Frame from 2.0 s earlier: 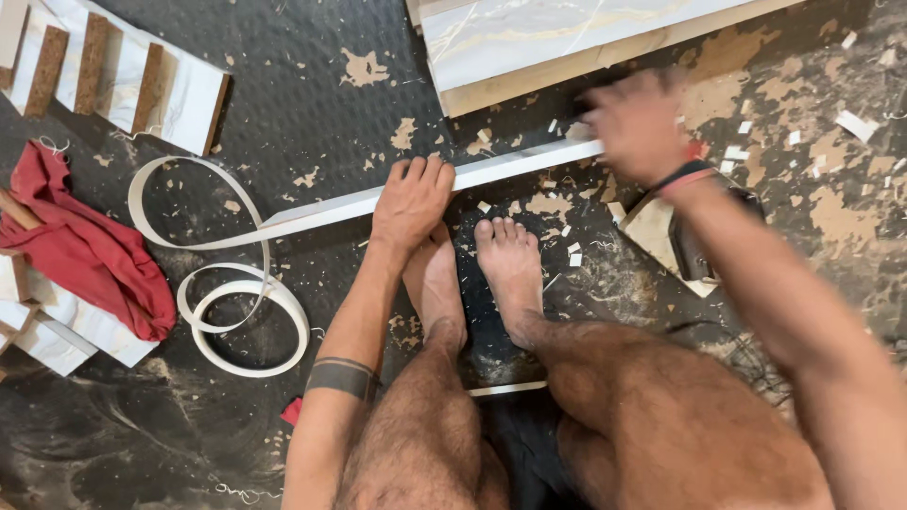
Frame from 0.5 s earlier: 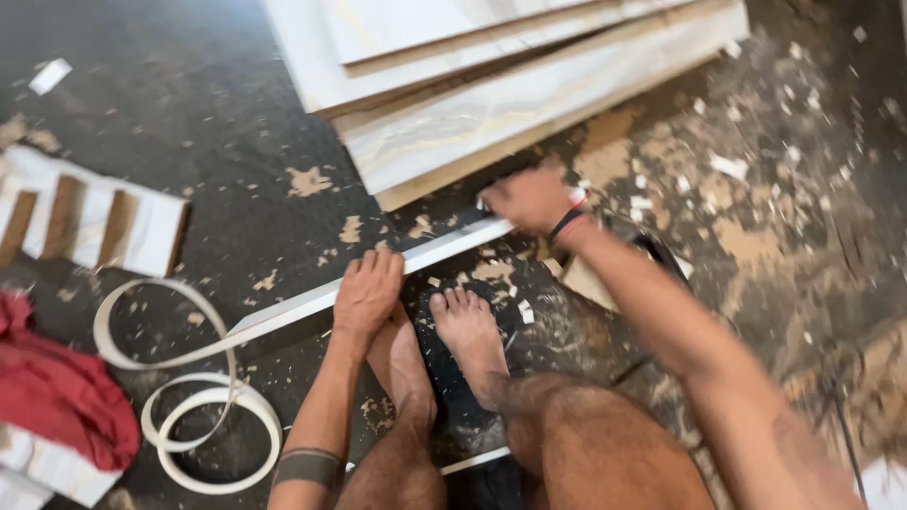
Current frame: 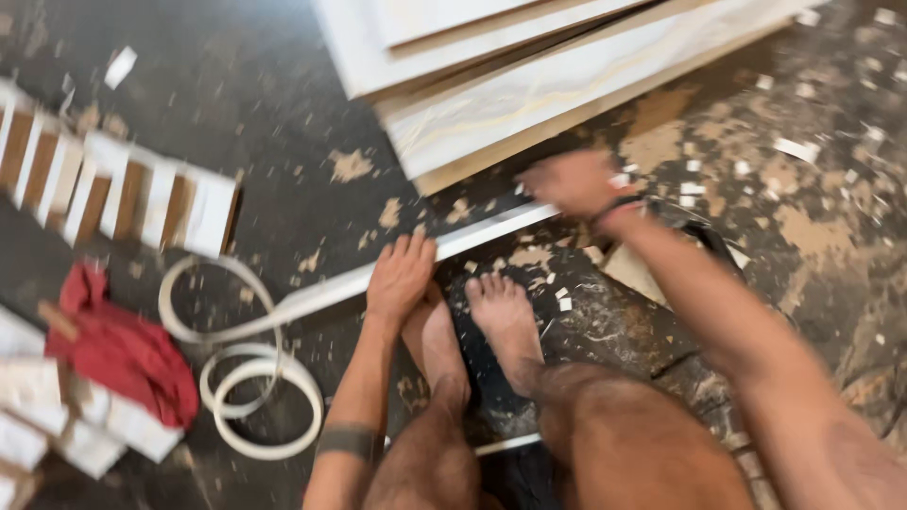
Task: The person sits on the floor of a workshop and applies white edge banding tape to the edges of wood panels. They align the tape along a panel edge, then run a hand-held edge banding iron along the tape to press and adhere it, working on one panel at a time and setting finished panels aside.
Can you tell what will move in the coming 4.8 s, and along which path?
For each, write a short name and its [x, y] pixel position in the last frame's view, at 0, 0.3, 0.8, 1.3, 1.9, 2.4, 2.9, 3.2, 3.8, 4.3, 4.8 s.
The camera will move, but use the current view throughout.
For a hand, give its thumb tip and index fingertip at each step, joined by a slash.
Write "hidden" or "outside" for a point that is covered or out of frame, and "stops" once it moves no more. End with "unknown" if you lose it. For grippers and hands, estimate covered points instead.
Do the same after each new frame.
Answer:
long narrow marble-patterned wood panel: [448, 244] [464, 240] [448, 244] [464, 239] [559, 199] [598, 191] [590, 186] [589, 191] [612, 182] [620, 180] [566, 210]
coiled white edge banding tape: [227, 336] [240, 334] [228, 334] [229, 333] [286, 319] [340, 327] [332, 293] [333, 298] [340, 290] [343, 289] [357, 250]
old metal iron with black handle: [701, 248] [701, 248] [701, 248] [701, 248] [701, 248] [701, 248] [688, 260] [673, 223] [523, 220] [525, 222] [636, 178]
left hand: [431, 260]/[431, 243] [449, 251]/[446, 244] [433, 256]/[431, 242] [441, 252]/[437, 224] [420, 266]/[411, 253] [493, 253]/[487, 236] [443, 252]/[433, 241] [446, 255]/[434, 243] [452, 250]/[442, 240] [451, 248]/[440, 241] [511, 240]/[500, 222]
right hand: [511, 178]/[517, 179] [549, 159]/[560, 160] [451, 211]/[465, 204] [523, 190]/[538, 175] [571, 198]/[567, 180] [709, 237]/[733, 222] [709, 235]/[716, 242] [710, 182]/[716, 190] [538, 188]/[548, 174] [545, 192]/[549, 174] [662, 135]/[675, 132]

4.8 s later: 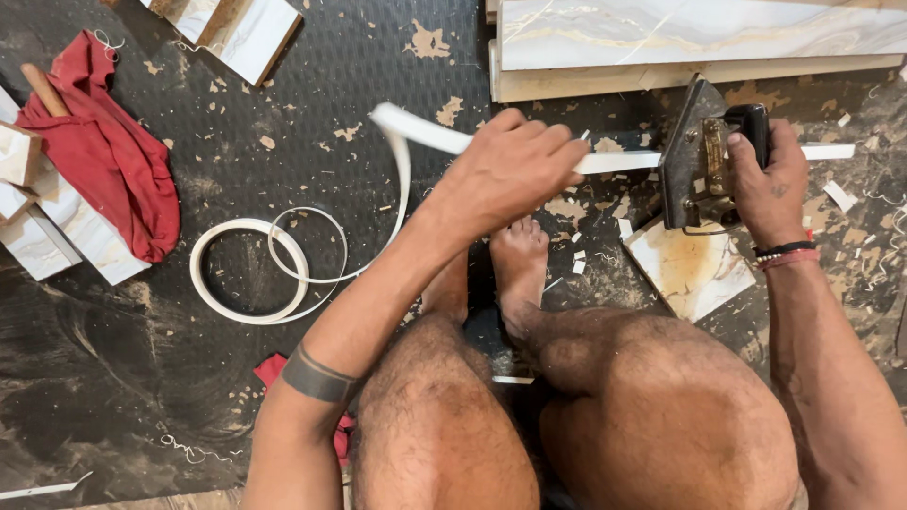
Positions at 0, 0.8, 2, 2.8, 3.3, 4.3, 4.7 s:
long narrow marble-patterned wood panel: [631, 163] [653, 160] [636, 162] [659, 159] [640, 161] [618, 160] [617, 160]
coiled white edge banding tape: [404, 130] [368, 175] [365, 152] [370, 176] [365, 172] [333, 172] [342, 178]
old metal iron with black handle: [709, 156] [582, 158] [719, 154] [564, 159] [498, 166] [491, 154] [489, 154]
left hand: [562, 176]/[558, 154] [475, 177]/[473, 162] [490, 165]/[492, 151] [479, 175]/[479, 160] [465, 163]/[460, 159] [431, 158]/[425, 157] [434, 162]/[431, 146]
right hand: [734, 131]/[745, 134] [586, 154]/[599, 138] [729, 137]/[738, 135] [574, 154]/[591, 143] [512, 152]/[529, 137] [456, 153]/[477, 133] [456, 153]/[476, 137]

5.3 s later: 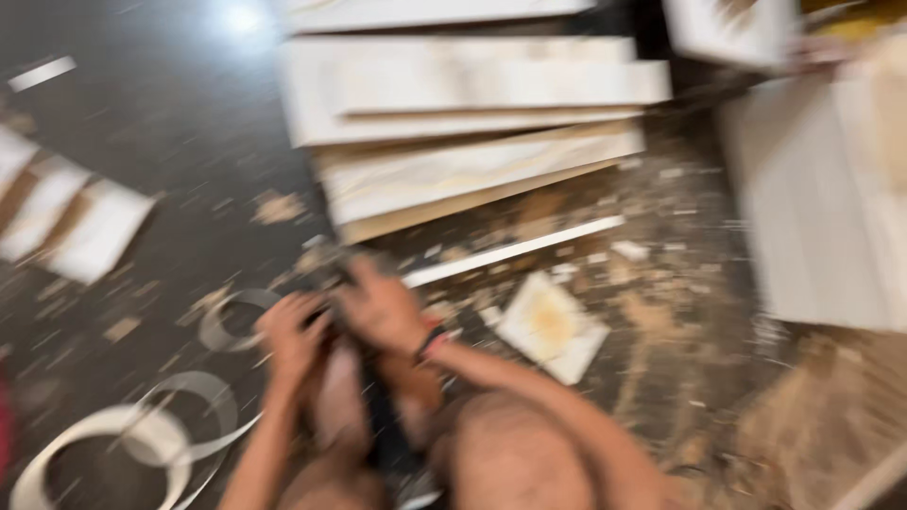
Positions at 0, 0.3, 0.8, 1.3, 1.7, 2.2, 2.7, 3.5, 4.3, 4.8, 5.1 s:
long narrow marble-patterned wood panel: [482, 261] [491, 255] [506, 250] [483, 255] [500, 251] [496, 253] [484, 257] [478, 258] [481, 258] [488, 257] [494, 253]
coiled white edge banding tape: [220, 344] [246, 341] [231, 343] [251, 338] [247, 338] [237, 344] [225, 344] [230, 337] [224, 338] [213, 340] [209, 340]
old metal iron with black handle: [347, 283] [360, 288] [444, 267] [537, 236] [380, 276] [390, 277] [572, 241] [562, 327] stops
left hand: [332, 310]/[325, 291] [343, 308]/[336, 292] [339, 308]/[335, 291] [348, 303]/[344, 288] [349, 304]/[343, 288] [345, 307]/[339, 291] [339, 304]/[336, 288] [348, 307]/[340, 295] [345, 305]/[339, 293] [335, 311]/[326, 298] [332, 315]/[326, 301]
right hand: [342, 291]/[352, 265] [356, 284]/[364, 258] [446, 261]/[458, 248] [545, 214]/[540, 225] [393, 265]/[408, 253] [398, 269]/[408, 252] [579, 223]/[588, 219] [463, 285]/[467, 259] [462, 236]/[459, 239] [318, 275]/[347, 269] [362, 240]/[392, 256]

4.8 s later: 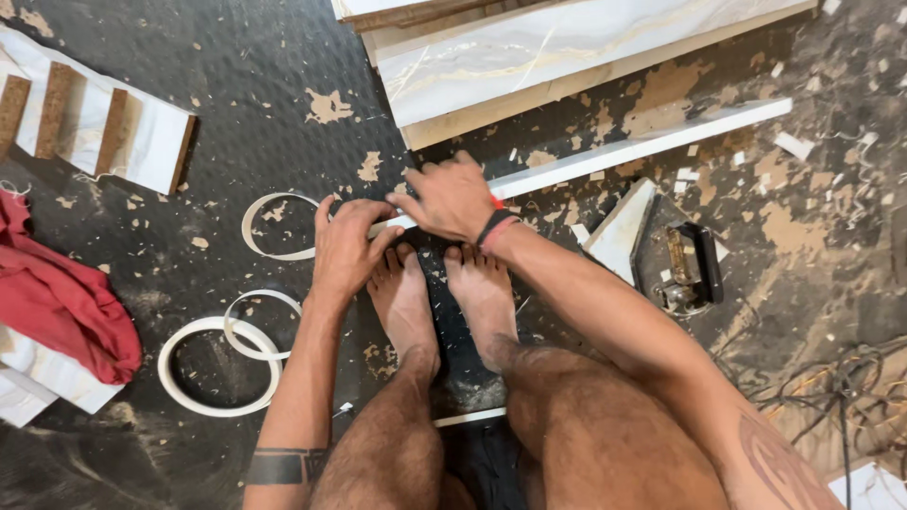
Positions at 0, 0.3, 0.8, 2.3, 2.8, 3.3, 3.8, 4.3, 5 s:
long narrow marble-patterned wood panel: [581, 167] [591, 161] [599, 163] [493, 206] [496, 199] [536, 195] [535, 194] [538, 193] [548, 189]
coiled white edge banding tape: [283, 256] [280, 257] [314, 257] [274, 264] [306, 256] [274, 267] [275, 265] [275, 266] [290, 259]
left hand: [401, 227]/[391, 212] [398, 230]/[391, 214] [438, 240]/[428, 194] [374, 187]/[365, 184] [473, 163]/[437, 157] [478, 179]/[442, 193] [452, 198]/[419, 201] [401, 204]/[382, 213] [396, 183]/[385, 189]
right hand: [378, 192]/[410, 181] [426, 147]/[463, 163] [636, 86]/[646, 110] [589, 195]/[592, 172] [579, 186]/[586, 161] [563, 203]/[569, 167] [568, 200]/[574, 165] [424, 207]/[417, 200] [543, 145]/[565, 156]

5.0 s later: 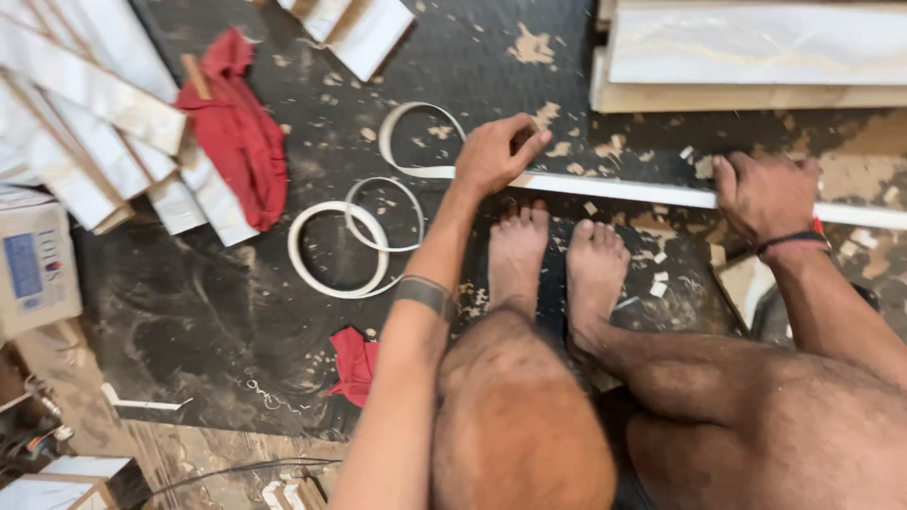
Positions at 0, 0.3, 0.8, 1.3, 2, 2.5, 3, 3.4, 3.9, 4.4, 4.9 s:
long narrow marble-patterned wood panel: [694, 198] [687, 195] [651, 154] [866, 161] outside outside outside outside outside outside outside
coiled white edge banding tape: [425, 173] [414, 172] [461, 319] outside outside outside outside outside outside outside outside
old metal iron with black handle: [808, 315] [808, 315] [808, 315] [808, 315] [780, 309] outside hidden hidden hidden hidden hidden
left hand: [549, 139]/[532, 142] [525, 126]/[517, 125] [551, 173]/[567, 114] outside outside outside outside outside outside outside outside
right hand: [706, 155]/[721, 174] [624, 202]/[635, 170] [703, 182]/[703, 154] [748, 184]/[777, 141] [799, 270]/[810, 259] outside unknown

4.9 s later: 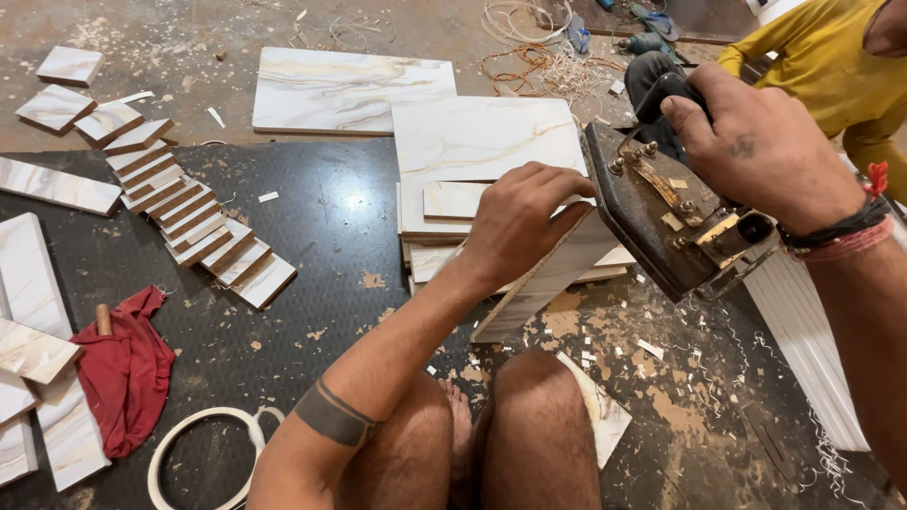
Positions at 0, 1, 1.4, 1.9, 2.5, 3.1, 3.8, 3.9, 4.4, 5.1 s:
long narrow marble-patterned wood panel: [550, 276] [544, 274] [546, 271] [541, 279] [547, 283] [569, 279] [570, 271] [570, 266] [514, 278] [492, 255]
coiled white edge banding tape: [213, 414] [241, 405] [271, 394] [452, 323] stops
old metal iron with black handle: [666, 201] [679, 193] [692, 193] [741, 185] [718, 194] [598, 378] [611, 402] stops
left hand: [588, 208]/[586, 195] [568, 206]/[567, 193] [564, 216]/[564, 201] [512, 207]/[522, 188] [560, 245]/[545, 236] [587, 253]/[588, 229] [552, 249]/[551, 233] [554, 243]/[552, 224] [646, 272]/[652, 210] [665, 207]/[661, 148]
right hand: [675, 106]/[691, 96] [658, 103]/[678, 102] [650, 103]/[675, 102] [637, 106]/[658, 108] [670, 124]/[677, 114] [576, 355]/[574, 344] [677, 250]/[673, 196] [572, 274]/[585, 215] [501, 277]/[500, 242] [490, 272]/[499, 234]

